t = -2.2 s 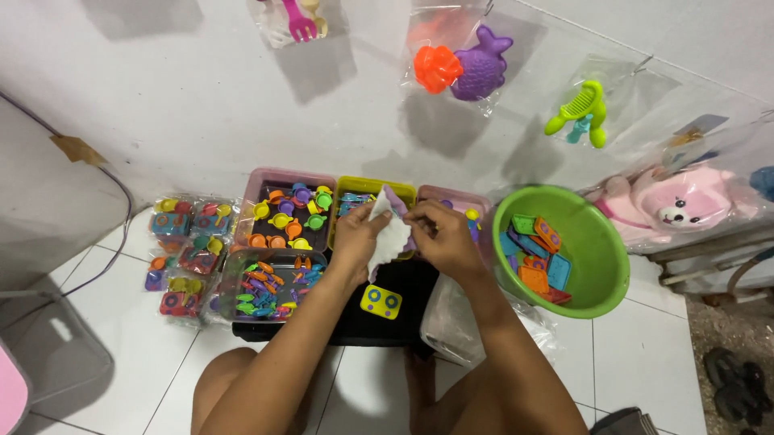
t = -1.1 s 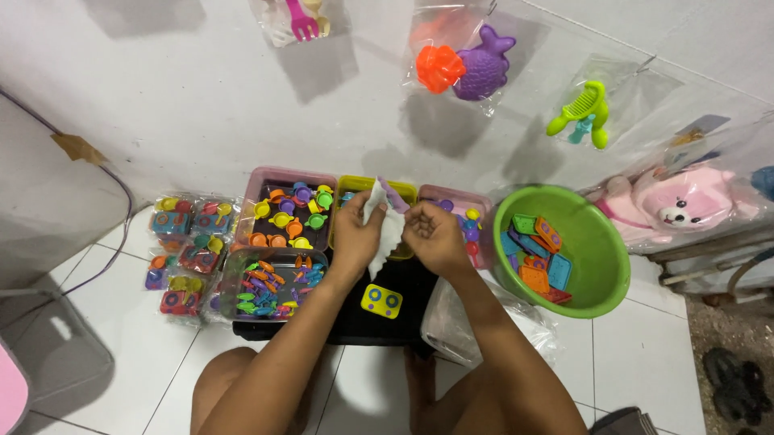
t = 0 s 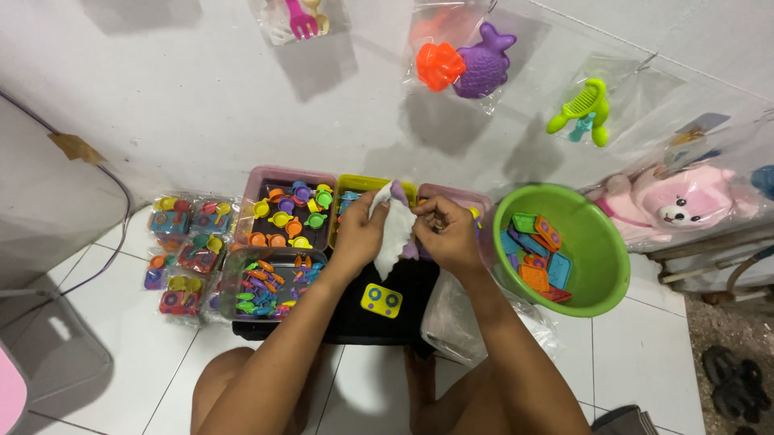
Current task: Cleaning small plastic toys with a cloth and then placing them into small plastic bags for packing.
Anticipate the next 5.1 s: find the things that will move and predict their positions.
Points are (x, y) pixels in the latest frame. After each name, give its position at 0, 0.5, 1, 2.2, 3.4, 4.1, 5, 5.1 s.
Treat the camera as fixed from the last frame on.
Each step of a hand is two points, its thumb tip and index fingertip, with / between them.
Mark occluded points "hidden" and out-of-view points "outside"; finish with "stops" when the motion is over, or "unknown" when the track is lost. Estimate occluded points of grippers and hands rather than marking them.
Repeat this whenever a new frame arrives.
purple and white cloth: (394, 227) (389, 226) (388, 227) (393, 241) (395, 224) (408, 238) (404, 221) (401, 216)
teal toy frying pan: hidden hidden hidden hidden (392, 187) (417, 201) hidden hidden
left hand: (382, 205)/(394, 196) (376, 207)/(392, 194) (381, 206)/(390, 196) (384, 229)/(397, 214) (395, 200)/(395, 196) (401, 224)/(417, 218) (404, 223)/(415, 202) (397, 209)/(402, 195)
right hand: (419, 221)/(413, 213) (412, 228)/(409, 223) (403, 232)/(403, 226) (413, 224)/(406, 216) (397, 218)/(396, 225) (418, 204)/(422, 191) (413, 217)/(413, 206) (410, 215)/(409, 200)

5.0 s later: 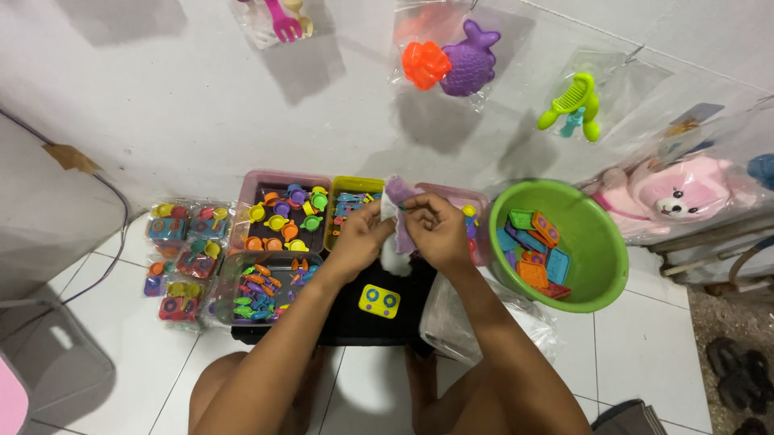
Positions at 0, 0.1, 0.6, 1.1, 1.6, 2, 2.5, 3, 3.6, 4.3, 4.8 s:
purple and white cloth: (397, 224) (394, 219) (385, 228) (375, 213) (379, 221) (372, 236) (383, 225) (384, 224) (393, 235) (368, 225) (295, 202)
teal toy frying pan: hidden hidden hidden hidden (396, 225) hidden hidden hidden (390, 200) (430, 213) (373, 275)
left hand: (397, 225)/(407, 204) (389, 212)/(394, 197) (384, 218)/(389, 203) (365, 202)/(373, 191) (369, 211)/(378, 201) (370, 232)/(373, 209) (375, 227)/(383, 211) (380, 222)/(385, 203) (392, 221)/(394, 231) (339, 220)/(351, 203) (256, 193)/(279, 174)
right hand: (406, 219)/(406, 208) (403, 217)/(402, 202) (408, 214)/(401, 205) (390, 228)/(389, 218) (404, 224)/(399, 216) (399, 233)/(395, 223) (401, 236)/(401, 225) (404, 235)/(402, 228) (412, 239)/(414, 233) (436, 213)/(441, 208) (386, 270)/(388, 282)

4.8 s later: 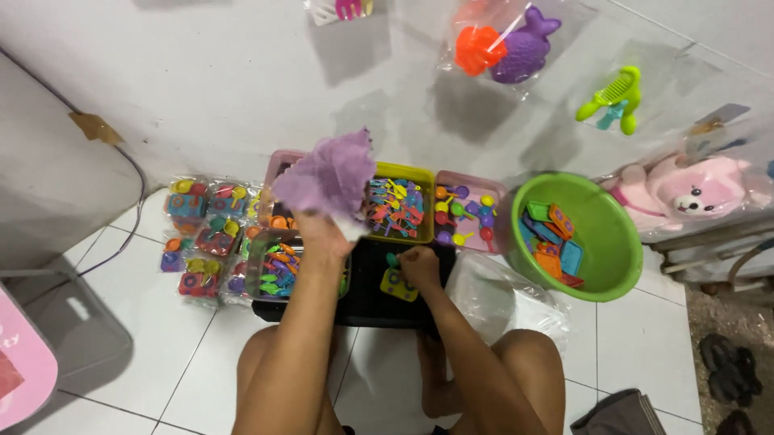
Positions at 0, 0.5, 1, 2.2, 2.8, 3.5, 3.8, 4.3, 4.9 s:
purple and white cloth: (329, 181) (318, 186) (320, 190) (403, 205) (380, 204) (414, 202) (409, 208) (407, 213) (408, 214)
pink toy utensil set: hidden (382, 212) (382, 212) (420, 163) (405, 172) (418, 162) (420, 166) stops
left hand: (291, 170)/(316, 152) (294, 172)/(319, 160) (300, 187)/(327, 179) (393, 180)/(397, 174) (376, 182)/(385, 175) (408, 190)/(396, 177) (404, 188)/(394, 178) (410, 189)/(395, 178) (411, 191)/(397, 178)
right hand: (404, 254)/(406, 266) (402, 225)/(398, 223) (416, 204)/(411, 202) (425, 190)/(431, 177) (405, 209)/(411, 224) (437, 209)/(424, 201) (426, 203)/(423, 200) (428, 208)/(426, 206) (427, 202)/(439, 182)

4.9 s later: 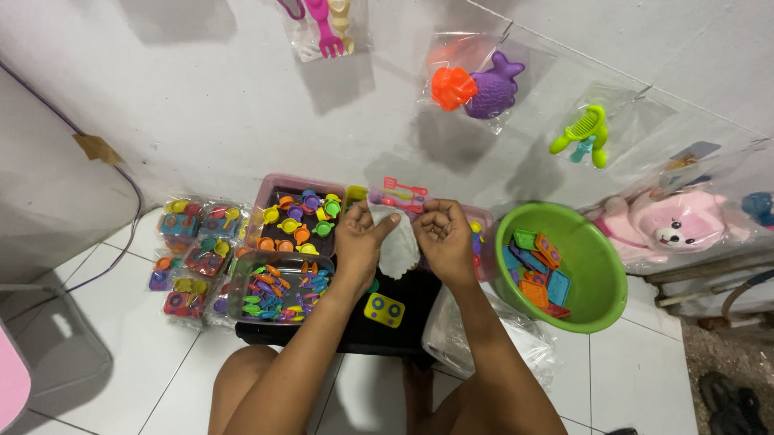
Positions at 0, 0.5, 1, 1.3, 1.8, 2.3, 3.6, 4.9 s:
purple and white cloth: (395, 238) (397, 238) (397, 241) (401, 234) (405, 231) (400, 246) (401, 248) (399, 255)
pink toy utensil set: (405, 196) (407, 198) (401, 203) (403, 200) (411, 201) (405, 213) (410, 214) (416, 230)
left hand: (399, 216)/(387, 203) (404, 219)/(394, 205) (399, 214)/(396, 215) (392, 210)/(397, 221) (373, 204)/(399, 199) (411, 234)/(401, 215) (405, 230)/(393, 216) (398, 225)/(389, 245)
right hand: (415, 227)/(427, 208) (417, 228)/(422, 207) (412, 242)/(414, 216) (418, 232)/(418, 211) (422, 225)/(425, 218) (419, 237)/(420, 228) (422, 234)/(423, 227) (417, 238)/(417, 238)

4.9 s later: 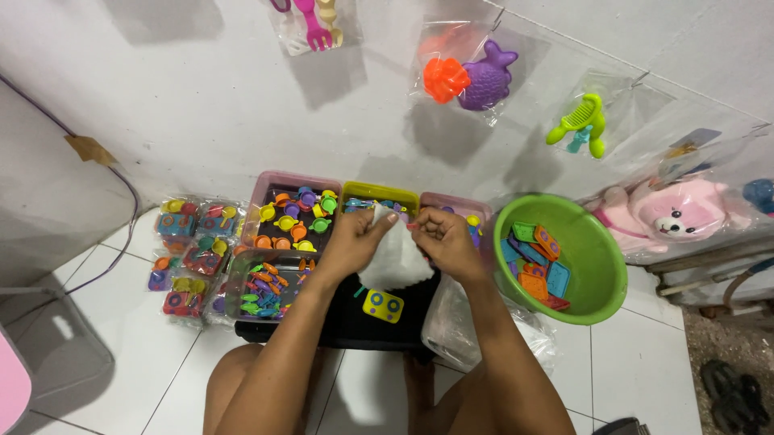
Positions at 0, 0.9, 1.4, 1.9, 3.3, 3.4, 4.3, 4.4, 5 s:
purple and white cloth: (394, 250) (395, 243) (388, 239) (389, 235) (389, 237) (395, 233) (394, 247) (398, 247) (404, 241)
pink toy utensil set: (411, 225) (417, 219) (413, 222) (411, 213) (399, 210) (412, 221) (417, 245) (417, 243) (425, 227)
left hand: (392, 220)/(384, 240) (396, 217)/(397, 218) (404, 234)/(389, 223) (398, 225)/(392, 214) (383, 216)/(396, 219) (394, 219)/(405, 220) (401, 229)/(397, 222) (400, 228)/(400, 220) (395, 224)/(399, 221)
right hand: (412, 232)/(413, 233) (419, 222)/(422, 220) (411, 226)/(415, 222) (410, 228)/(411, 225) (397, 230)/(400, 219) (409, 218)/(421, 199) (416, 220)/(418, 218) (421, 220)/(423, 218) (429, 212)/(432, 214)

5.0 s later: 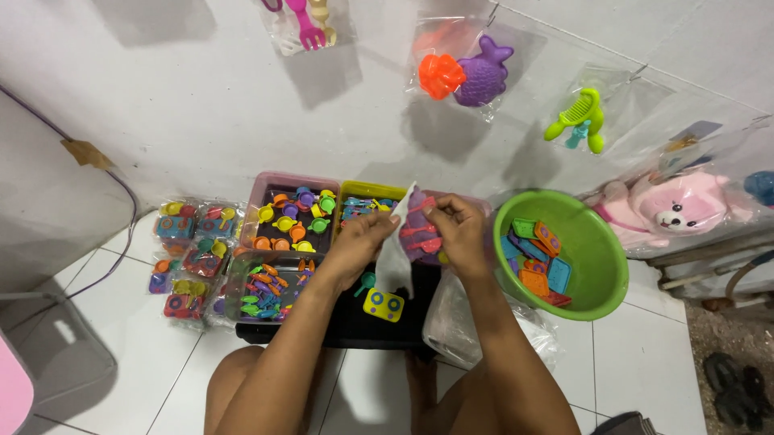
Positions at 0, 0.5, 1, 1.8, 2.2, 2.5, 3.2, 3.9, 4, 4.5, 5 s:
purple and white cloth: (402, 240) (395, 247) (392, 245) (388, 231) (390, 234) (392, 237) (391, 236) (382, 236) (378, 238) (376, 246) (382, 238)
pink toy utensil set: (422, 226) (419, 228) (416, 224) (412, 211) (412, 211) (416, 212) (414, 214) (407, 218) (406, 221) (405, 223) (407, 232)
left hand: (392, 223)/(396, 220) (407, 236)/(401, 232) (398, 230)/(396, 222) (399, 222)/(392, 213) (407, 235)/(395, 232) (401, 233)/(397, 239) (399, 232)/(398, 241) (397, 226)/(391, 224) (399, 225)/(389, 221) (397, 222)/(392, 226) (391, 223)/(389, 220)
right hand: (426, 210)/(428, 213) (416, 218)/(418, 216) (419, 215)/(423, 207) (407, 221)/(416, 203) (407, 225)/(416, 209) (410, 219)/(420, 202) (410, 220)/(419, 205) (400, 229)/(408, 211) (400, 228)/(406, 209) (402, 227)/(407, 212) (411, 212)/(414, 200)

